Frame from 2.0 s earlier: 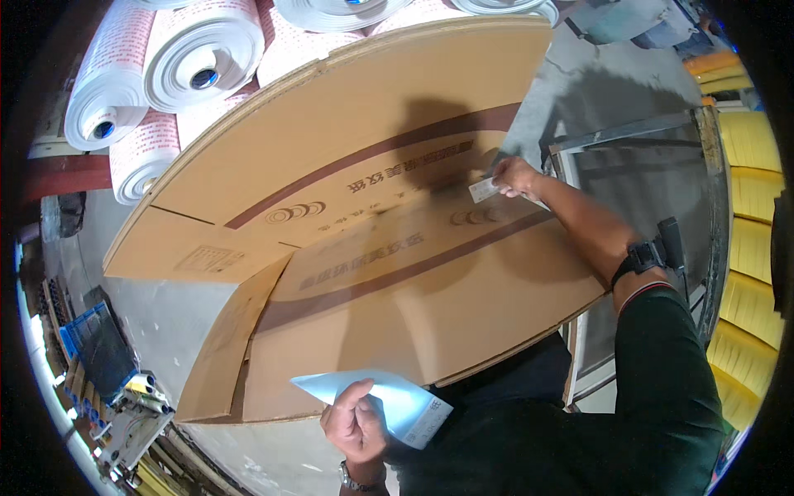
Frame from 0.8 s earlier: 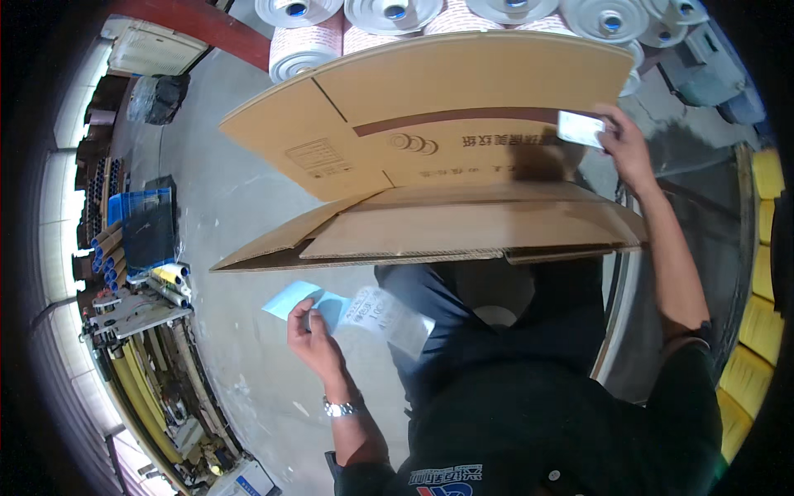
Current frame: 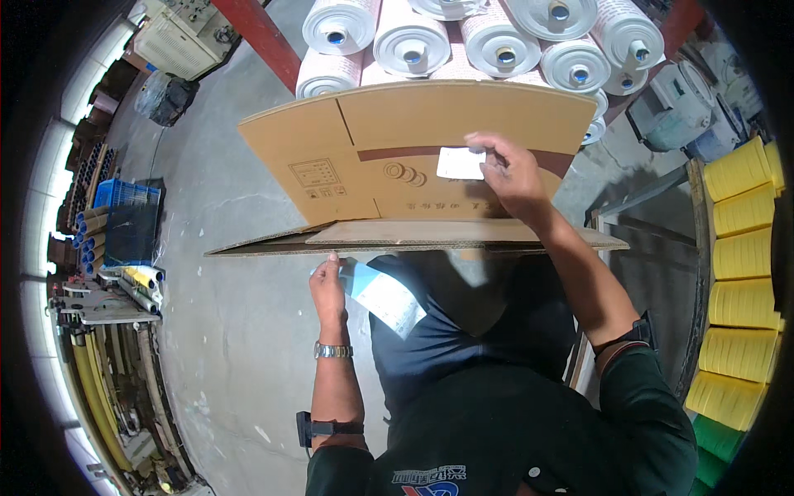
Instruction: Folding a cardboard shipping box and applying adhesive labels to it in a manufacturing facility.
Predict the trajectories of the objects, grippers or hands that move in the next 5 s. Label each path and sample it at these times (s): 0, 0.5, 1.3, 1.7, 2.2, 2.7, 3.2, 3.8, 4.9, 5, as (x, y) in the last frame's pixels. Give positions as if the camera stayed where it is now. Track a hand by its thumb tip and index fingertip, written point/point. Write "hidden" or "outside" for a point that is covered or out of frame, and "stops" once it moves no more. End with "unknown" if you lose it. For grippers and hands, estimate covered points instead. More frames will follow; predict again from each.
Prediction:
brown printed cardboard box: (422, 236) (400, 234) (388, 222) (374, 223) (322, 174) (297, 349) (489, 424) (494, 433) (471, 238) (469, 238)
blue label backing strip: (376, 291) (385, 287) (306, 263) (342, 295) (62, 315) hidden outside (244, 431) (315, 238) (311, 242)
small white adhesive label: (460, 162) (406, 178) (397, 185) (384, 145) hidden hidden hidden hidden (565, 208) (569, 210)
left hand: (332, 253)/(345, 265) (335, 238)/(350, 254) (324, 226)/(332, 239) (287, 259)/(286, 270) (90, 279)/(101, 289) unknown
right hand: (488, 168)/(474, 143) (420, 228)/(423, 211) (412, 201)/(420, 199) (393, 167)/(403, 163) outside unknown

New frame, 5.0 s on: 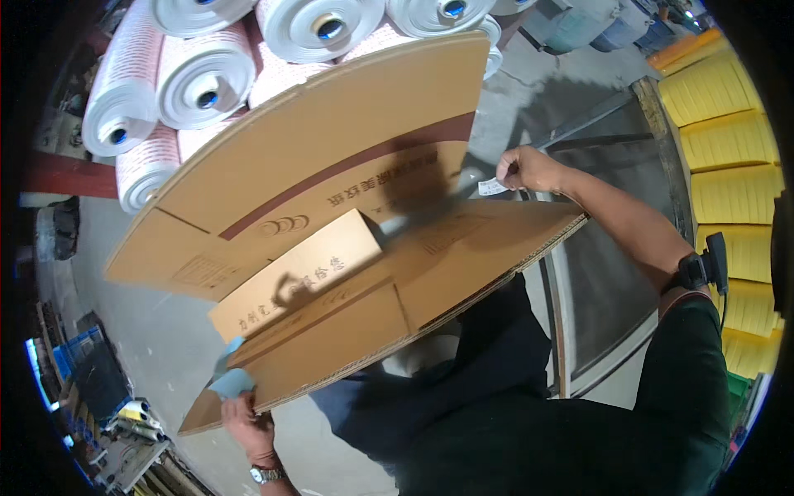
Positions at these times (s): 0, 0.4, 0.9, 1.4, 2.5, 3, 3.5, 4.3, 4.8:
brown printed cardboard box: (378, 304) (394, 306) (401, 311) (400, 315) (399, 315) (401, 309) (401, 308) (376, 297) (313, 262)
blue label backing strip: (228, 376) (227, 383) (228, 385) (226, 390) (224, 390) (225, 386) (226, 388) (226, 384) (152, 398)
small white adhesive label: (491, 187) (457, 197) (458, 217) (459, 223) (460, 228) (462, 228) (468, 223) (468, 223) hidden
left hand: (262, 404)/(254, 398) (274, 411)/(258, 410) (275, 415)/(256, 414) (275, 420)/(251, 415) (275, 417)/(252, 414) (278, 415)/(256, 416) (277, 414)/(256, 413) (267, 405)/(256, 400) (156, 443)/(133, 428)
right hand: (507, 185)/(504, 183) (474, 201)/(470, 196) (469, 218)/(469, 212) (474, 225)/(472, 219) (478, 233)/(475, 226) (479, 234)/(475, 230) (493, 222)/(497, 213) (442, 344)/(410, 317) (380, 188)/(345, 157)

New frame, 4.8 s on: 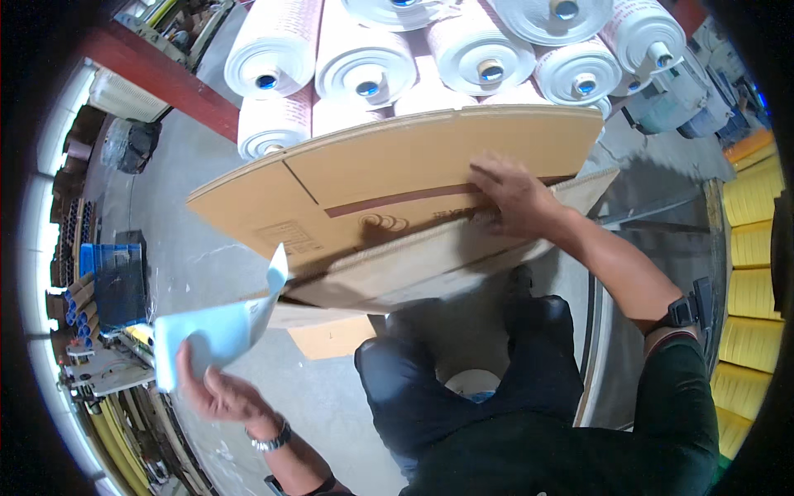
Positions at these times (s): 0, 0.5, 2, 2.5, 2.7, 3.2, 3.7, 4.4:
brown printed cardboard box: (422, 260) (391, 303) (401, 335) (362, 231) (372, 221) (363, 271) (332, 324) (322, 426)
stack of flattened cardboard boxes: (397, 174) (397, 174) (397, 174) (397, 174) (389, 129) (392, 212) (364, 204) (321, 342)
blue label backing strip: (223, 329) (265, 350) (299, 362) (259, 175) (234, 278) (311, 375) (319, 416) outside
left hand: (208, 372)/(181, 349) (314, 369)/(280, 346) (323, 383)/(326, 374) (294, 199)/(280, 182) (247, 297)/(237, 289) (323, 378)/(319, 374) (327, 416)/(326, 412) outside
right hand: (496, 217)/(478, 183) (496, 285)/(495, 278) (432, 301)/(435, 290) (448, 184)/(424, 150) (431, 138)/(415, 100) (456, 227)/(445, 208) (420, 299)/(418, 273) (275, 449)/(266, 441)

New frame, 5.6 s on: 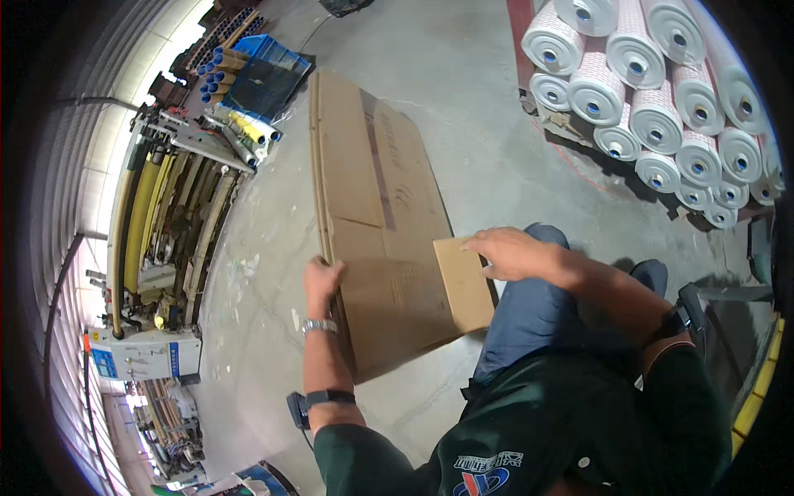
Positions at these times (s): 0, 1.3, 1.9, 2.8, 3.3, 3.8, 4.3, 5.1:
brown printed cardboard box: (391, 229) (535, 176) (570, 207) (577, 198) stops
stack of flattened cardboard boxes: (320, 211) (550, 185) (586, 232) (610, 234) stops
blue label backing strip: hidden (534, 220) (635, 199) (645, 216) (642, 230) (646, 226) (641, 230) (643, 217)
small white adhesive label: hidden hidden hidden hidden hidden hidden (667, 250) (677, 214)
left hand: (341, 264)/(329, 271) (532, 187)/(528, 194) (626, 190)/(631, 164) (641, 201)/(645, 176) (642, 217)/(641, 183) (640, 221)/(648, 214) (633, 225)/(643, 224) (632, 218)/(640, 214)
right hand: (489, 273)/(471, 251) (650, 253)/(654, 231) (687, 299)/(690, 280) (662, 257)/(673, 221) (644, 255)/(649, 230) (647, 258)/(654, 231) (643, 262)/(650, 248) (656, 247)/(660, 249)

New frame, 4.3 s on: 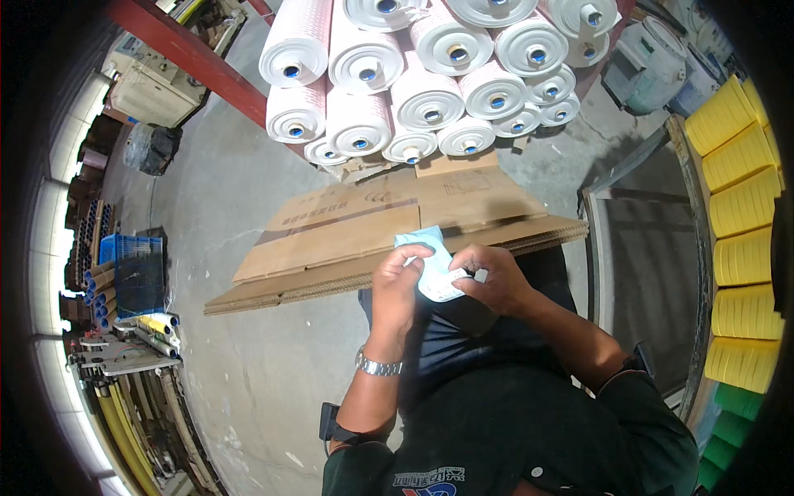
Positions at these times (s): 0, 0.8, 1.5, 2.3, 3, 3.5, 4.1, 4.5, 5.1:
blue label backing strip: (432, 260) (431, 239) (375, 228) (388, 216) (393, 214) stops
small white adhesive label: (457, 273) (464, 204) (468, 156) (476, 187) (477, 188) (474, 182) stops
left hand: (420, 262)/(428, 254) (424, 247)/(430, 236) (345, 224)/(351, 209) (394, 253)/(394, 233) (399, 249)/(400, 232) (399, 246)/(399, 230) stops
right hand: (456, 284)/(455, 266) (466, 255)/(469, 255) (492, 155)/(493, 157) (489, 193)/(491, 192) (490, 189)/(489, 189) (484, 186)/(481, 183) (481, 193)/(478, 182) (442, 248)/(425, 225) (501, 185)/(505, 188)

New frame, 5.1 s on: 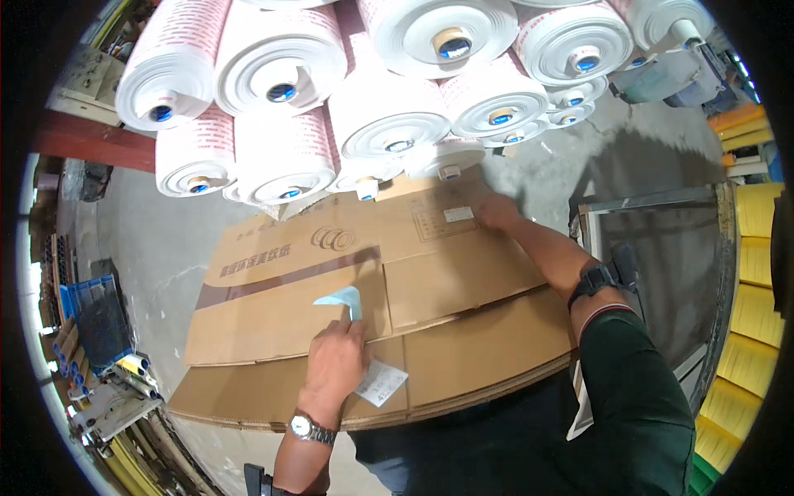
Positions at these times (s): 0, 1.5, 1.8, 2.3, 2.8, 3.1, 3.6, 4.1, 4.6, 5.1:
brown printed cardboard box: (375, 267) (375, 267) (375, 267) (375, 267) (375, 267) (375, 267) (375, 267) (356, 281) (344, 266) (354, 264)
stack of flattened cardboard boxes: (416, 370) (416, 370) (416, 370) (416, 370) (416, 370) (416, 370) (416, 370) (416, 370) (376, 370) (387, 380)
blue label backing strip: (349, 301) (355, 304) (355, 304) (354, 304) (355, 304) (355, 301) (349, 304) (341, 353) (362, 355) (351, 370)
left hand: (366, 349)/(362, 328) (368, 357)/(365, 336) (368, 356)/(365, 334) (369, 356)/(364, 335) (369, 358)/(366, 334) (370, 355)/(365, 333) (364, 353)/(362, 333) (383, 408)/(358, 378) (369, 401)/(370, 390) (369, 419)/(362, 405)
right hand: (482, 209)/(486, 210) (465, 211)/(470, 207) (468, 204)/(468, 202) (462, 207)/(464, 203) (467, 201)/(462, 199) (467, 202)/(467, 201) (446, 288)/(433, 257) (441, 313)/(426, 297) (440, 274)/(432, 267) (467, 223)/(460, 203)

